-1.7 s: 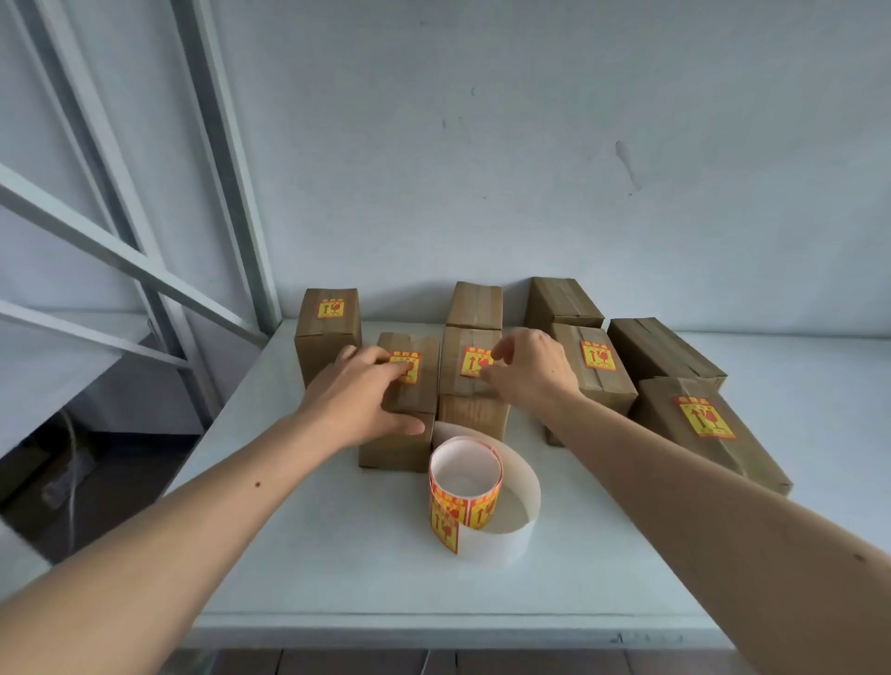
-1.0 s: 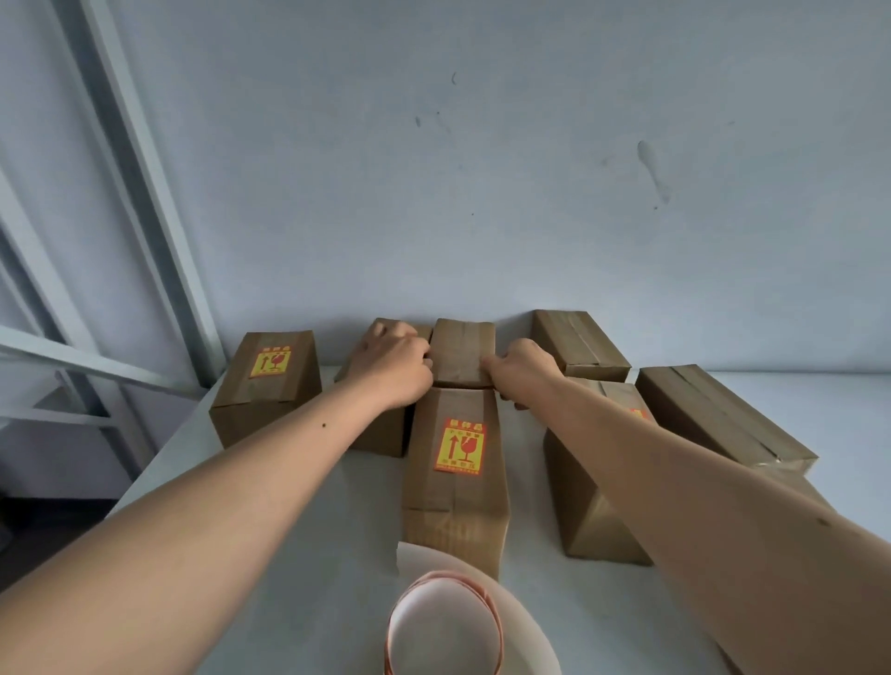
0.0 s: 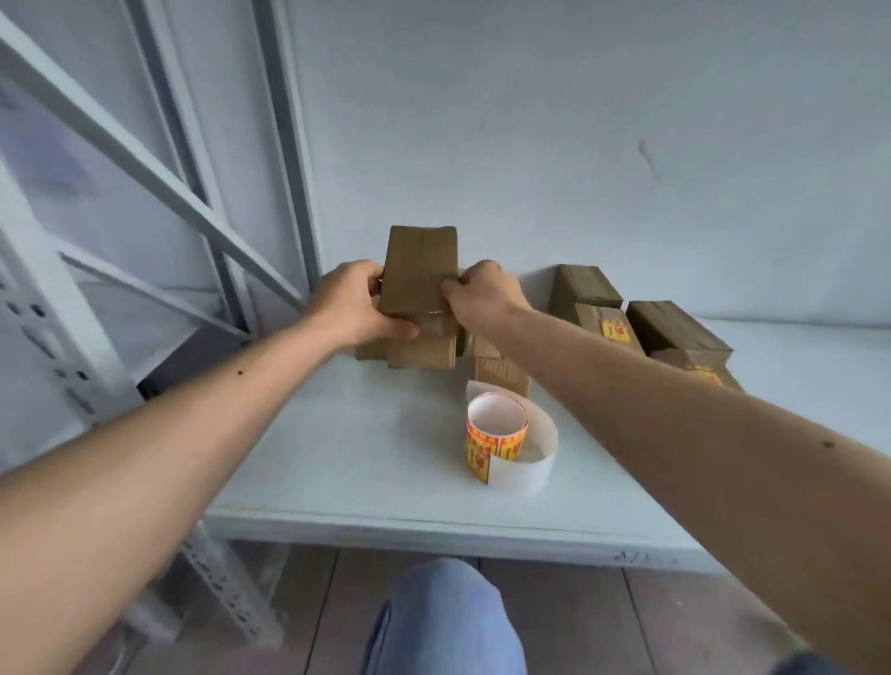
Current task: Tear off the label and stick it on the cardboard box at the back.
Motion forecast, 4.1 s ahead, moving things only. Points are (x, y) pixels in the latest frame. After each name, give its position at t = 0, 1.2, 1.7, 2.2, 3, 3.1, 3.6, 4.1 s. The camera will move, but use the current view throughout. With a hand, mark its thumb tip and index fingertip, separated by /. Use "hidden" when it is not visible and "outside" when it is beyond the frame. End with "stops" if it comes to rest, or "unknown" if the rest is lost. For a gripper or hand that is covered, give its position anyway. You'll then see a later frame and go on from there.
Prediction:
small cardboard box: (420, 295) (417, 427) stops
roll of red and yellow labels: (498, 436) (503, 400) (508, 393) (508, 390) (510, 382) (510, 382) (500, 383) (510, 441)
red and yellow fragile sticker: hidden (501, 408) (522, 394) (524, 390) (525, 381) (525, 380) (532, 377) (503, 328)
left hand: (419, 332)/(399, 291) (460, 387)/(483, 348) (490, 375)/(498, 366) (499, 372)/(513, 372) (503, 369)/(518, 371) (502, 371)/(515, 373) (493, 366)/(501, 369) (499, 396)/(506, 369)
right hand: (453, 283)/(453, 300) (510, 405)/(505, 378) (513, 385)/(495, 361) (513, 380)/(499, 354) (517, 377)/(524, 353) (516, 378)/(522, 354) (546, 369)/(551, 362) (514, 320)/(525, 311)

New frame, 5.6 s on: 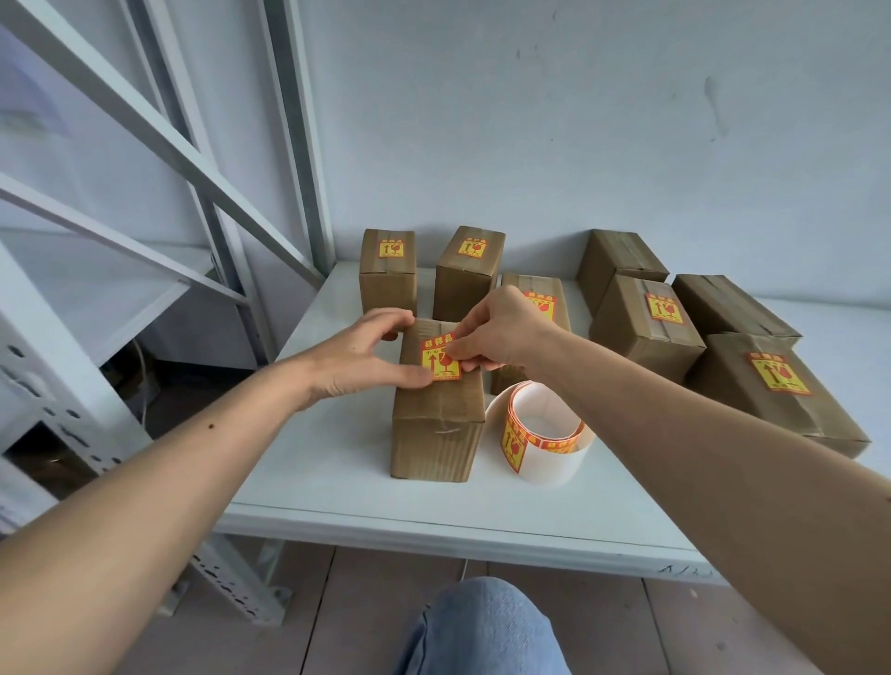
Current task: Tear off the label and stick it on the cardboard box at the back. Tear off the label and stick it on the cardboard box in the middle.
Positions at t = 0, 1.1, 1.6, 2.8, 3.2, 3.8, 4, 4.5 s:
small cardboard box: (439, 401) (438, 401) (435, 410) (467, 323) (481, 341) stops
taped cardboard box: (620, 260) (620, 260) (620, 260) (620, 260) (620, 260) (632, 255) (638, 247) (715, 186)
red and yellow fragile sticker: (441, 358) (440, 365) (440, 372) (468, 292) hidden hidden hidden (473, 296)
left hand: (441, 372)/(425, 315) (443, 363)/(419, 312) (442, 339)/(419, 323) (469, 338)/(466, 287) (580, 272)/(563, 255) (631, 268)/(594, 271) (636, 259)/(599, 263) (698, 220)/(670, 187)
right hand: (442, 346)/(449, 344) (436, 333)/(458, 342) (435, 370)/(464, 368) (528, 330)/(512, 304) (644, 279)/(645, 266) (655, 260)/(659, 273) (661, 253)/(659, 263) (728, 198)/(735, 197)

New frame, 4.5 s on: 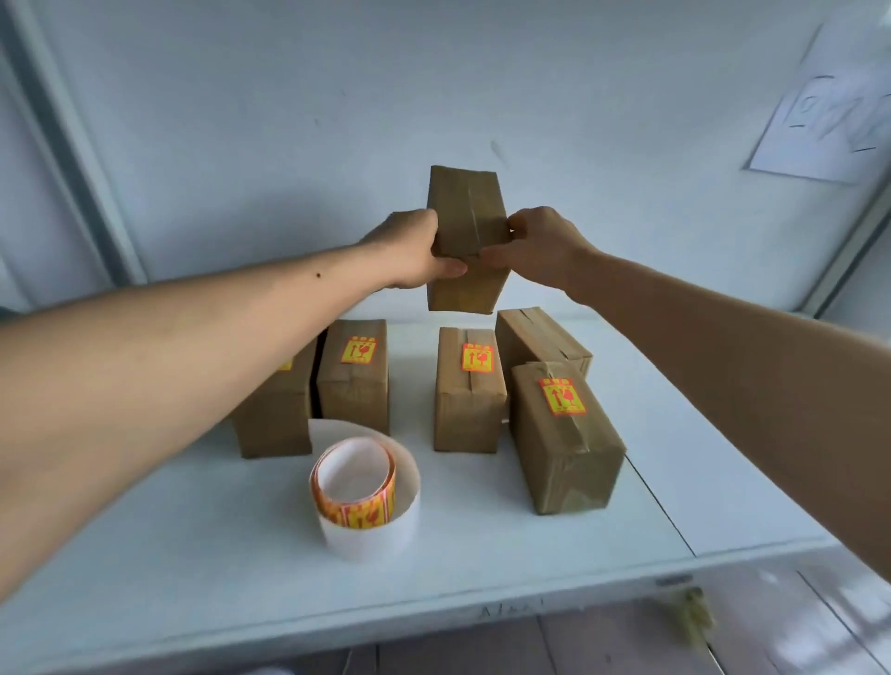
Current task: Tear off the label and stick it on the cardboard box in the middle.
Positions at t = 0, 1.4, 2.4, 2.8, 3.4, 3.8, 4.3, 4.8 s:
taped cardboard box: (466, 239) (488, 526) (457, 521) (457, 521) (457, 521) (457, 521) (470, 480) (473, 475)
roll of red and yellow labels: (356, 491) (356, 491) (350, 479) (350, 475) (334, 481) (316, 490) (338, 500) (338, 500)
red and yellow fragile sticker: hidden hidden (353, 501) (361, 479) (387, 472) (486, 407) (476, 412) (474, 417)
left hand: (467, 268)/(447, 240) (472, 527)/(430, 476) (341, 476)/(355, 469) (341, 464)/(350, 450) (345, 466)/(349, 444) (325, 509)/(343, 476) (471, 486)/(451, 381) (481, 475)/(450, 398)
right hand: (481, 249)/(495, 246) (493, 530)/(511, 457) (385, 494)/(388, 477) (363, 468)/(370, 443) (394, 453)/(403, 452) (491, 410)/(513, 376) (474, 412)/(491, 383) (469, 418)/(485, 377)

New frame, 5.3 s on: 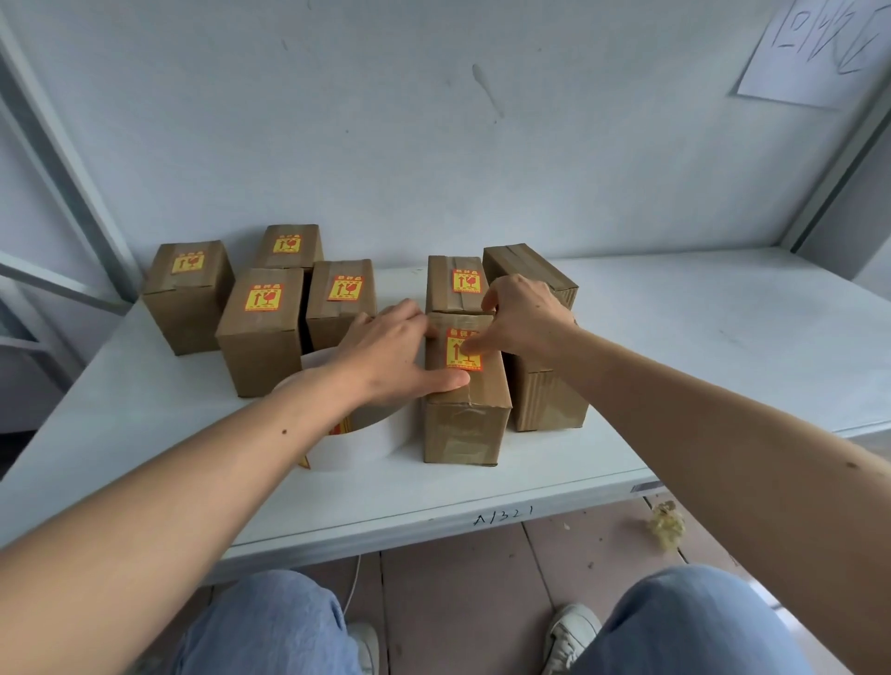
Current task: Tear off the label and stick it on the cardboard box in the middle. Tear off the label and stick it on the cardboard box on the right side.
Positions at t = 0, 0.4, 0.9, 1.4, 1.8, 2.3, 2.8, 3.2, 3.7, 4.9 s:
taped cardboard box: (466, 388) (467, 388) (475, 390) (463, 326) (468, 290) (454, 293) stops
labelled cardboard box: (457, 284) (457, 284) (457, 284) (450, 255) (445, 230) stops
long cardboard box: (529, 270) (529, 270) (529, 270) (529, 270) (518, 266) (512, 223) (472, 295) (485, 401) (475, 432) (475, 434)
roll of red and yellow labels: (343, 431) (343, 431) (343, 431) (343, 431) (343, 431) (343, 431) (326, 420) (310, 434) (354, 416) (358, 405)
red and yellow fragile sticker: (464, 349) (465, 353) (467, 352) (453, 301) (460, 267) stops
red and yellow fragile sticker: hidden hidden hidden hidden hidden hidden hidden hidden (335, 439) (387, 387)
left hand: (473, 372)/(439, 334) (475, 373)/(438, 330) (488, 410)/(451, 313) (471, 348)/(451, 292) (480, 306)/(457, 273) (458, 319)/(446, 275) (364, 472)/(362, 382) (296, 447)/(331, 410) (353, 393)/(361, 370) (359, 403)/(383, 356)
right hand: (457, 347)/(484, 310) (442, 333)/(484, 309) (505, 322)/(525, 305) (554, 277)/(572, 263) (506, 279)/(534, 274) (497, 227)/(546, 188) (451, 283)/(509, 229) (449, 374)/(507, 321) (433, 386)/(486, 350) (381, 367)/(386, 361)

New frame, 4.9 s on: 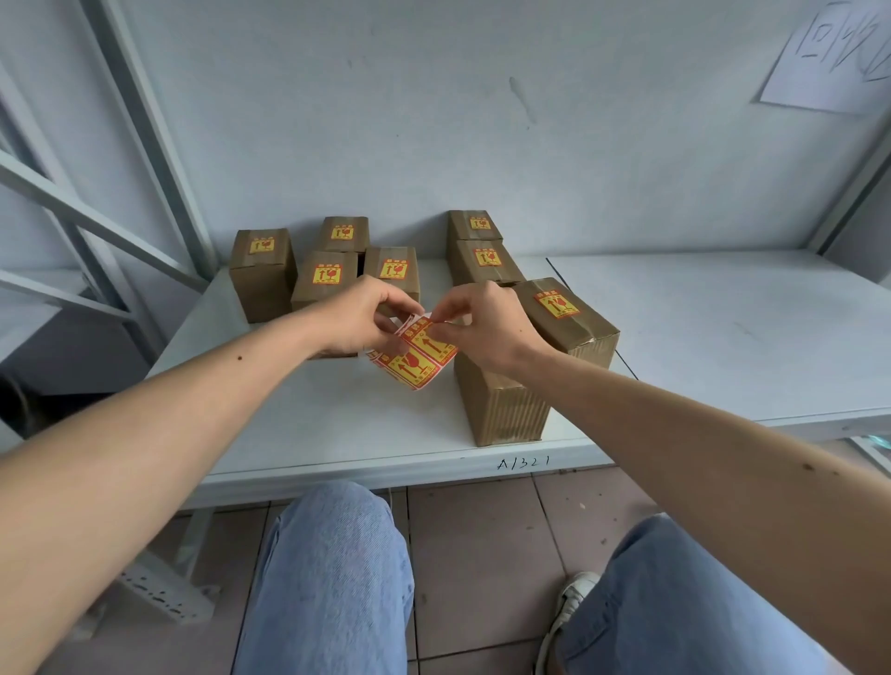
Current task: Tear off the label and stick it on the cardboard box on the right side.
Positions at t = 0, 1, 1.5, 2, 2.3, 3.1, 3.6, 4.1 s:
long cardboard box: (498, 390) (498, 390) (508, 374) stops
large labelled cardboard box: (568, 320) (568, 320) (568, 320) (568, 320) (568, 320) (568, 320) (568, 320) (557, 335)
roll of red and yellow labels: (411, 351) (390, 365) stops
red and yellow fragile sticker: (433, 341) (506, 327) (505, 333) (504, 337) (503, 339) (500, 342) (502, 341) (507, 339)
left hand: (410, 353)/(429, 318) (480, 362)/(459, 310) (502, 373)/(469, 314) (499, 375)/(470, 320) (498, 377)/(468, 321) (502, 382)/(466, 322) (498, 378)/(470, 321) (511, 407)/(497, 324)
right hand: (429, 324)/(432, 320) (503, 318)/(517, 303) (499, 322)/(513, 312) (498, 328)/(511, 310) (498, 333)/(509, 305) (490, 311)/(517, 310) (505, 335)/(532, 331) (547, 320)/(543, 321)

